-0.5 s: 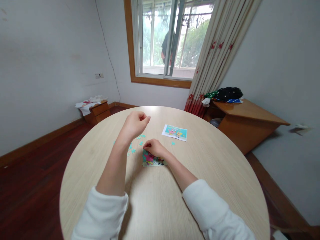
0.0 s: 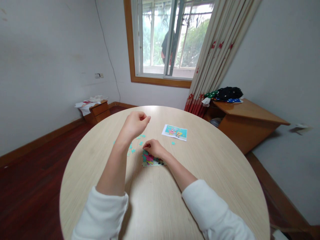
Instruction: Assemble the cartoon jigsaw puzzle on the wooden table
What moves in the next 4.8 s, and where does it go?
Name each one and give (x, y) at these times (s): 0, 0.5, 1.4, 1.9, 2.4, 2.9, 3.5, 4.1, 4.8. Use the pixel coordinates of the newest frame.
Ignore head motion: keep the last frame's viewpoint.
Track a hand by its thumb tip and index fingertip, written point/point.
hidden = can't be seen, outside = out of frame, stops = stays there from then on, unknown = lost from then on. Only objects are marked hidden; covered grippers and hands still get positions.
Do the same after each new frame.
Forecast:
small turquoise puzzle piece: (143, 148) (145, 147) (147, 145) (146, 148) (146, 150) (147, 150) (146, 151) (153, 147) (153, 147)
left hand: (150, 117)/(147, 125) (149, 117)/(147, 125) (149, 117)/(146, 125) (148, 117)/(146, 125) (148, 117)/(146, 125) (147, 117)/(145, 124) (146, 116)/(144, 124) (147, 117)/(143, 125) (139, 146)/(139, 146)
right hand: (146, 149)/(142, 150) (146, 147)/(143, 147) (148, 145)/(145, 144) (145, 151)/(144, 149) (145, 153)/(145, 151) (150, 149)/(145, 149) (151, 149)/(144, 150) (153, 143)/(147, 145) (164, 152)/(157, 152)

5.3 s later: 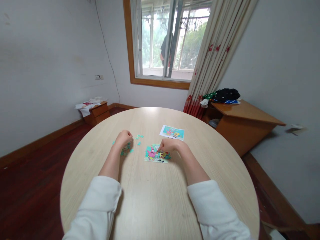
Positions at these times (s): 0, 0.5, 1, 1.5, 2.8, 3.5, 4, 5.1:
left hand: (132, 138)/(132, 139) (135, 136)/(135, 134) (139, 137)/(139, 135) (138, 137)/(138, 137) (137, 140)/(138, 139) (136, 144)/(138, 142) (137, 145)/(138, 143) (138, 144)/(137, 145)
right hand: (164, 153)/(160, 152) (174, 135)/(169, 136) (179, 131)/(177, 132) (174, 144)/(173, 141) (172, 141)/(171, 142) (173, 147)/(171, 144) stops

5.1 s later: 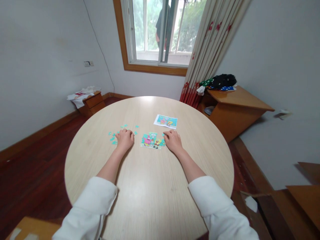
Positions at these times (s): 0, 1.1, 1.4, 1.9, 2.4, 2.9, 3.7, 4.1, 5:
turquoise patterned puzzle piece: hidden (134, 135) (132, 133) (140, 136) (147, 139) (149, 140) (162, 133) (161, 135) (157, 140)
left hand: (132, 134)/(132, 135) (133, 135)/(134, 135) (134, 133)/(135, 133) (141, 136)/(140, 133) (149, 140)/(147, 138) (150, 141)/(146, 142) (154, 151)/(155, 144) (154, 154)/(153, 150) (155, 155)/(154, 147)
right hand: (165, 136)/(163, 134) (166, 135)/(163, 134) (166, 135)/(163, 134) (165, 133)/(160, 131) (149, 141)/(146, 137) (150, 140)/(148, 137) (162, 132)/(163, 133) (161, 133)/(160, 133) (158, 138)/(154, 138)

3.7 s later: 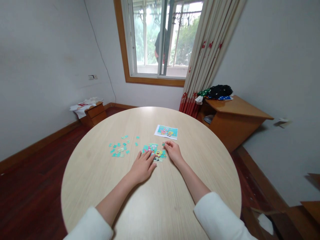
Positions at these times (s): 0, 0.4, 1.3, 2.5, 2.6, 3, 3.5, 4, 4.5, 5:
partly assembled cartoon jigsaw puzzle: (154, 152) (153, 157) (153, 161) stops
turquoise patterned puzzle piece: (163, 145) (162, 146) (158, 151) (158, 152) (157, 152) (157, 151) (157, 150) (157, 149) (157, 150) (153, 155)
left hand: (155, 164)/(157, 156) (155, 167)/(154, 163) (157, 168)/(155, 159) (157, 169)/(156, 158) (157, 169)/(156, 159) (156, 169)/(156, 159) (156, 169)/(156, 159) (156, 169)/(156, 159) (151, 158)/(153, 156) (153, 158)/(154, 156)
right hand: (163, 143)/(164, 144) (162, 144)/(161, 144) (159, 149)/(155, 150) (160, 150)/(155, 150) (160, 150)/(154, 151) (159, 150)/(154, 149) (159, 150)/(154, 149) (160, 149)/(155, 147) (157, 150)/(154, 148) (153, 154)/(151, 150)

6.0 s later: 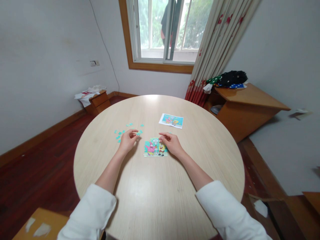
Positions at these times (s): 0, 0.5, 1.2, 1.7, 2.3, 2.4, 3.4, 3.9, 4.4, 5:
turquoise patterned puzzle piece: (138, 134) (138, 134) (114, 131) hidden hidden hidden hidden hidden hidden hidden
left hand: (140, 136)/(139, 132) (141, 136)/(138, 133) (115, 132)/(115, 129) unknown
right hand: (160, 138)/(158, 135) (160, 138)/(158, 135) (160, 139)/(157, 137) (160, 139)/(157, 137) (161, 139)/(157, 137) (161, 139)/(157, 137) (162, 139)/(158, 136) (161, 138)/(158, 136) (161, 138)/(158, 136) (168, 133)/(165, 131)

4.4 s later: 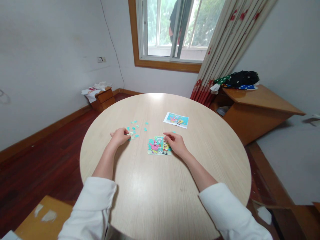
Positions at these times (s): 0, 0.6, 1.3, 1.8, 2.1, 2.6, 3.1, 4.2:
white-backed puzzle piece: (130, 133) (131, 133) (130, 132) (131, 133) (131, 132) (134, 134) (138, 143) (138, 143)
left hand: (129, 136)/(128, 136) (130, 135)/(128, 136) (128, 135)/(128, 135) (130, 133)/(130, 133) (132, 131)/(131, 131) (136, 135)/(133, 134) (131, 129)/(131, 130) (106, 127)/(107, 125)
right hand: (166, 137)/(162, 134) (173, 132)/(170, 130) (188, 129)/(185, 126) (186, 129)/(183, 127) (186, 129)/(183, 127) (186, 129)/(183, 127) (186, 130)/(183, 127) (176, 135)/(172, 132)

